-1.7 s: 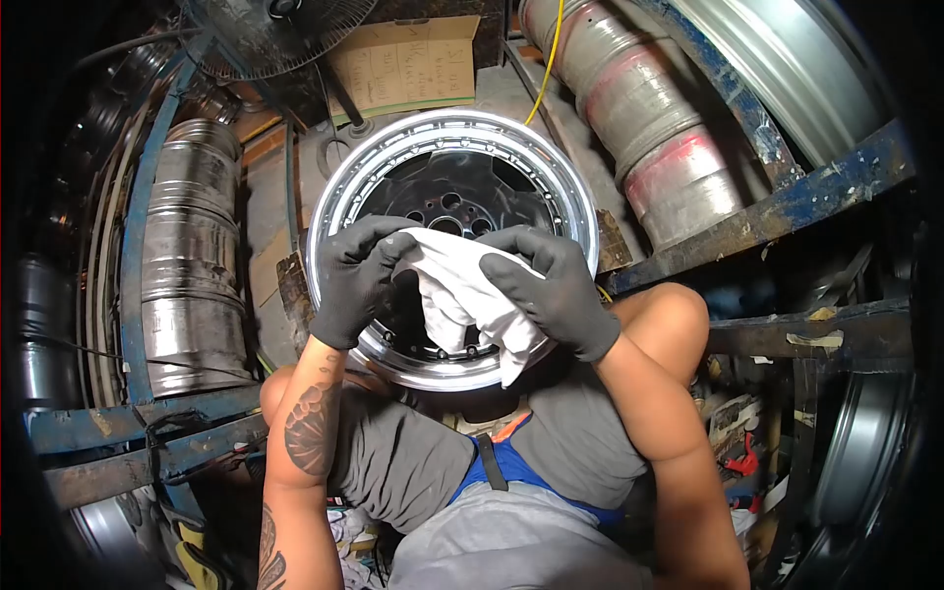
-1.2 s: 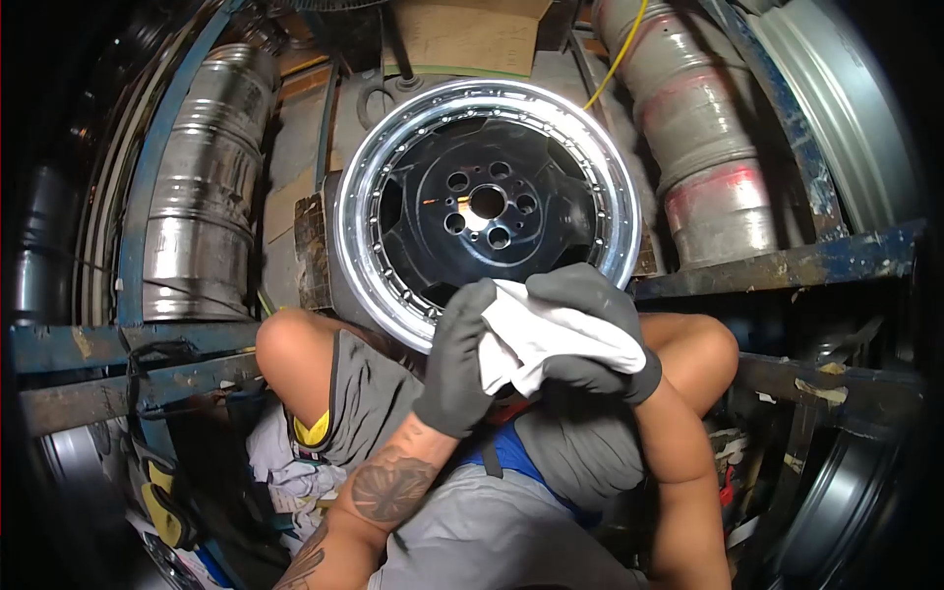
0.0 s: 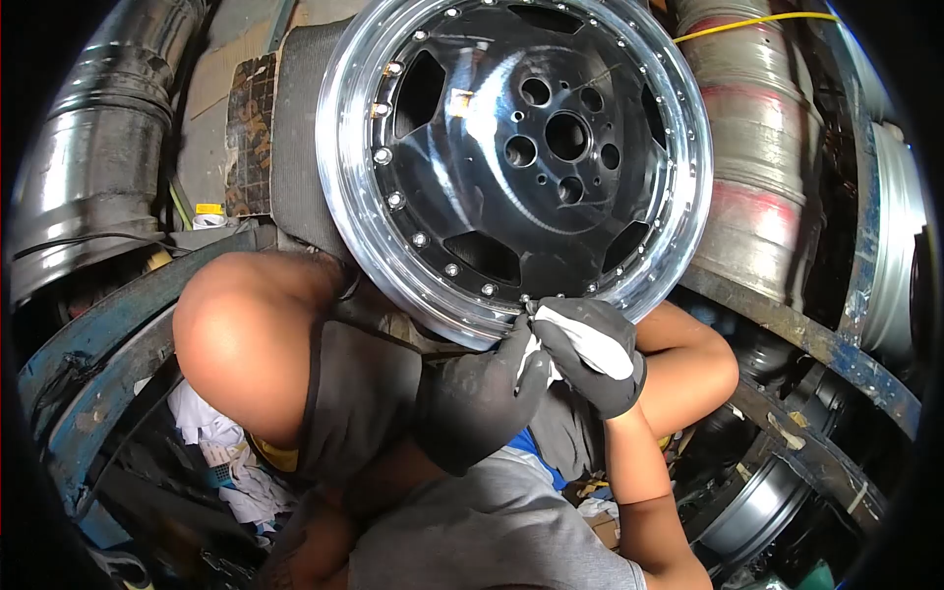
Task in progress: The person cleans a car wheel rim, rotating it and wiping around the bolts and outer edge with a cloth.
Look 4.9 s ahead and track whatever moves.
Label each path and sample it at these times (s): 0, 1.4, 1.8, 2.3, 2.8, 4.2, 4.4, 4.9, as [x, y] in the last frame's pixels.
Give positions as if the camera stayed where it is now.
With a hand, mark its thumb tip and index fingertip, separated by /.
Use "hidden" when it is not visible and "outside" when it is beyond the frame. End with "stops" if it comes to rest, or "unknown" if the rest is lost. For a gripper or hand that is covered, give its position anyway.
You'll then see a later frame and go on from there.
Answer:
left hand: [540, 362]/[521, 320] [550, 387]/[546, 330] [552, 380]/[553, 351] [557, 401]/[548, 360] [559, 397]/[554, 353] [555, 412]/[532, 329] [557, 421]/[539, 338] [561, 422]/[552, 348]
right hand: [540, 331]/[546, 311] [551, 337]/[526, 307] [541, 329]/[531, 304] [541, 321]/[536, 307] [529, 329]/[522, 307] [545, 339]/[532, 305] [543, 342]/[532, 305] [543, 319]/[544, 298]

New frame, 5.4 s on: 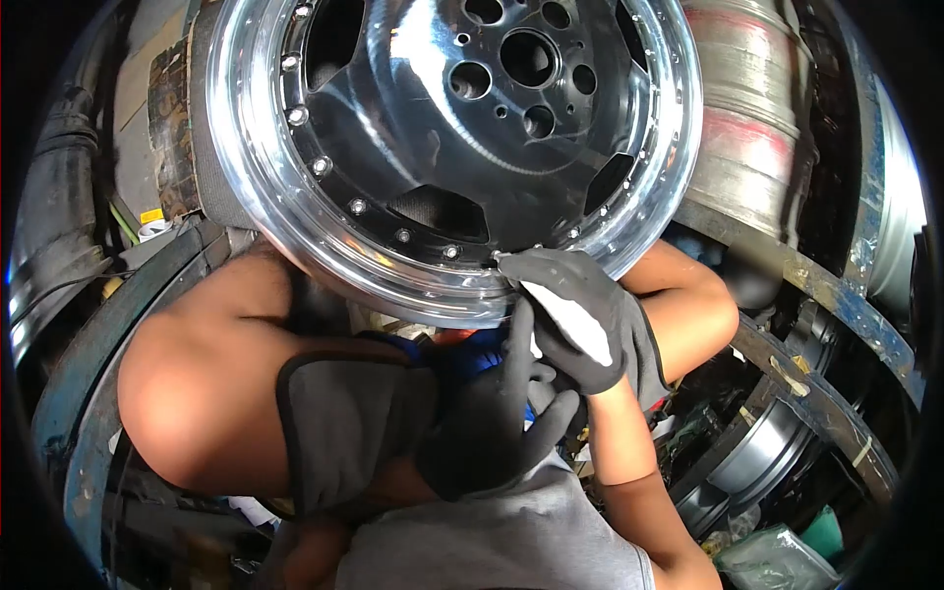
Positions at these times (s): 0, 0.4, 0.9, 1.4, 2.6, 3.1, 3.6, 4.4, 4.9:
white cloth: [569, 322] [584, 308] [572, 310] [564, 307] [508, 309] [506, 290] [498, 278] [510, 281] [496, 284]
left hand: [566, 405]/[550, 326] [562, 402]/[556, 336] [568, 421]/[573, 404] [572, 435]/[575, 418] [573, 394]/[564, 342] [559, 354]/[574, 307] [539, 331]/[546, 278] [557, 348]/[571, 291] [551, 343]/[546, 311]
right hand: [530, 303]/[509, 266] [533, 283]/[524, 258] [534, 304]/[515, 269] [528, 296]/[510, 263] [473, 295]/[437, 267] [463, 288]/[461, 264] [459, 293]/[452, 252] [478, 282]/[462, 257] [469, 299]/[451, 258]

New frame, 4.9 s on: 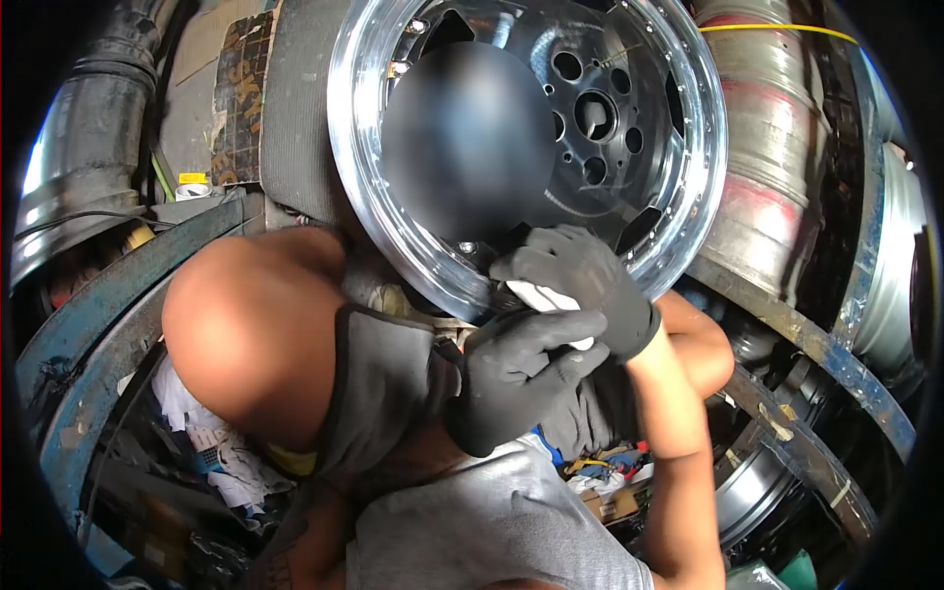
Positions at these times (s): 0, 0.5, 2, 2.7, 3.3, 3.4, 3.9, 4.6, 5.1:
white cloth: [546, 299] [545, 294] [531, 356] [640, 351] [654, 338] [669, 343] [638, 375] [567, 320] [565, 317]
left hand: [587, 352]/[590, 324] [580, 359]/[592, 301] [564, 407]/[554, 397] [637, 401]/[643, 364] [626, 309]/[613, 301] [636, 331]/[626, 309] [558, 328]/[548, 324] [521, 349]/[519, 334] [523, 345]/[517, 332]
right hand: [522, 309]/[511, 272] [517, 301]/[509, 273] [507, 328]/[521, 313] [624, 317]/[668, 299] [687, 313]/[673, 279] [704, 317]/[690, 282] [629, 390]/[635, 348] [523, 306]/[525, 290] [538, 307]/[512, 277]

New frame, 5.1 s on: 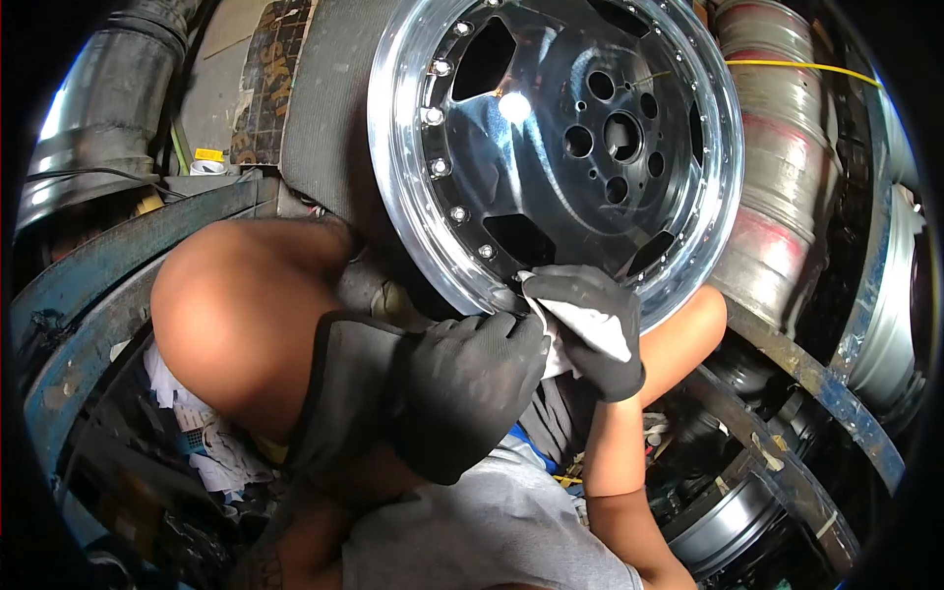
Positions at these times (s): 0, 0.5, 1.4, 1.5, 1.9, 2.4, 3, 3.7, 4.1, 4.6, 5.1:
white cloth: [578, 330] [582, 320] [584, 316] [581, 315] [577, 310] [585, 309] [579, 306] [584, 341] [553, 351] [570, 356] [584, 348]
left hand: [535, 354]/[530, 341] [528, 357]/[524, 347] [534, 356]/[530, 347] [535, 362]/[531, 345] [529, 356]/[522, 354] [535, 361]/[534, 346] [535, 348]/[538, 336] [533, 378]/[529, 367] [522, 393]/[529, 370] [544, 411]/[535, 377] [577, 405]/[580, 370]
right hand: [551, 319]/[530, 287] [535, 304]/[531, 278] [537, 299]/[532, 277] [539, 302]/[533, 278] [535, 308]/[530, 283] [536, 296]/[530, 276] [546, 309]/[518, 293] [539, 322]/[532, 291] [532, 318]/[519, 291] [546, 327]/[520, 302] [548, 316]/[523, 297]

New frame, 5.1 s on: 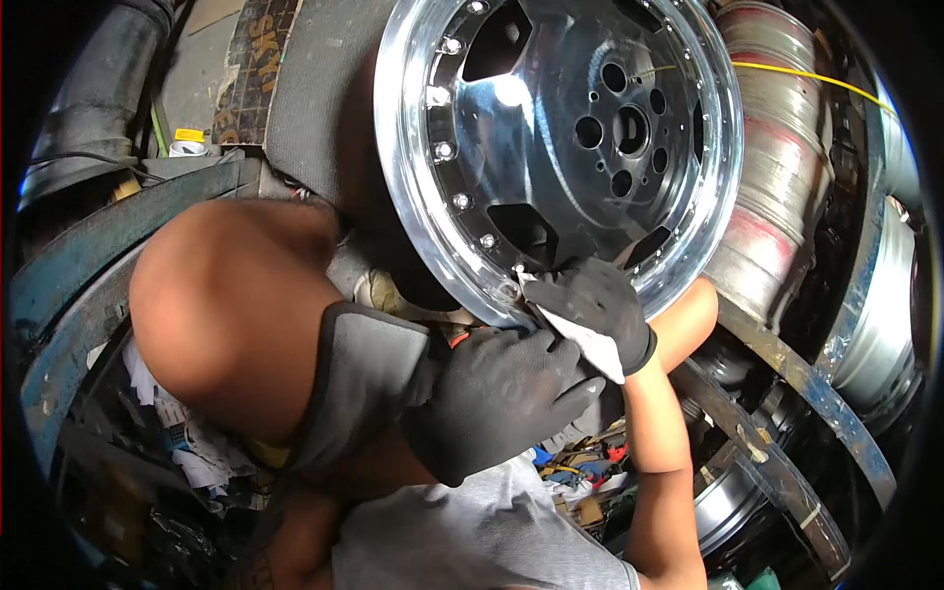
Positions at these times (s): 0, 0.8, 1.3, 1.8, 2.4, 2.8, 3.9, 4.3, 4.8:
white cloth: [587, 342] [588, 319] [578, 324] [575, 337] [579, 325] [581, 326] [610, 305] [597, 306] [598, 283]
left hand: [582, 401]/[585, 366] [583, 391]/[558, 362] [559, 412]/[551, 398] [566, 413]/[559, 402] [560, 410]/[555, 390] [558, 390]/[553, 369] [542, 325]/[542, 280] [542, 326]/[537, 279] [597, 341]/[604, 299]
right hand: [549, 309]/[527, 289] [537, 309]/[537, 279] [533, 324]/[535, 286] [535, 316]/[540, 289] [534, 301]/[535, 279] [536, 318]/[531, 285] [588, 304]/[600, 268] [583, 298]/[596, 274] [584, 286]/[578, 262]

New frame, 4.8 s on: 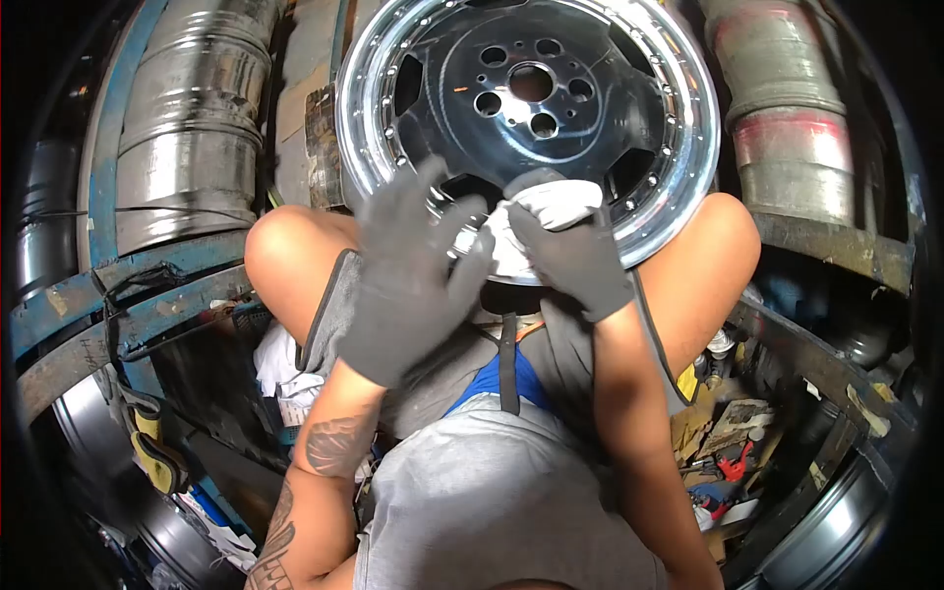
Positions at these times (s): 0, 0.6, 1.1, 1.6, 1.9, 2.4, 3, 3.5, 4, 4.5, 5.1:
white cloth: [543, 214] [525, 228] [504, 224] [478, 213] [459, 222] [467, 214] [475, 214] [459, 212] [468, 231] [471, 236] [455, 239]
left hand: [479, 237]/[471, 201] [390, 39]/[381, 20] [389, 29]/[387, 14] [372, 19]/[377, 24] [319, 42]/[331, 46] [328, 41]/[344, 40] [299, 71]/[313, 81] [330, 87]/[335, 71] [315, 127]/[309, 97] [315, 135]/[312, 105] [317, 142]/[313, 113]
right hand: [516, 216]/[518, 202] [490, 226]/[491, 209] [475, 226]/[477, 224] [447, 210]/[448, 198] [435, 224]/[430, 211] [453, 228]/[436, 214] [448, 222]/[451, 211] [437, 219]/[430, 205] [452, 235]/[430, 215] [457, 233]/[435, 213] [443, 237]/[426, 214]

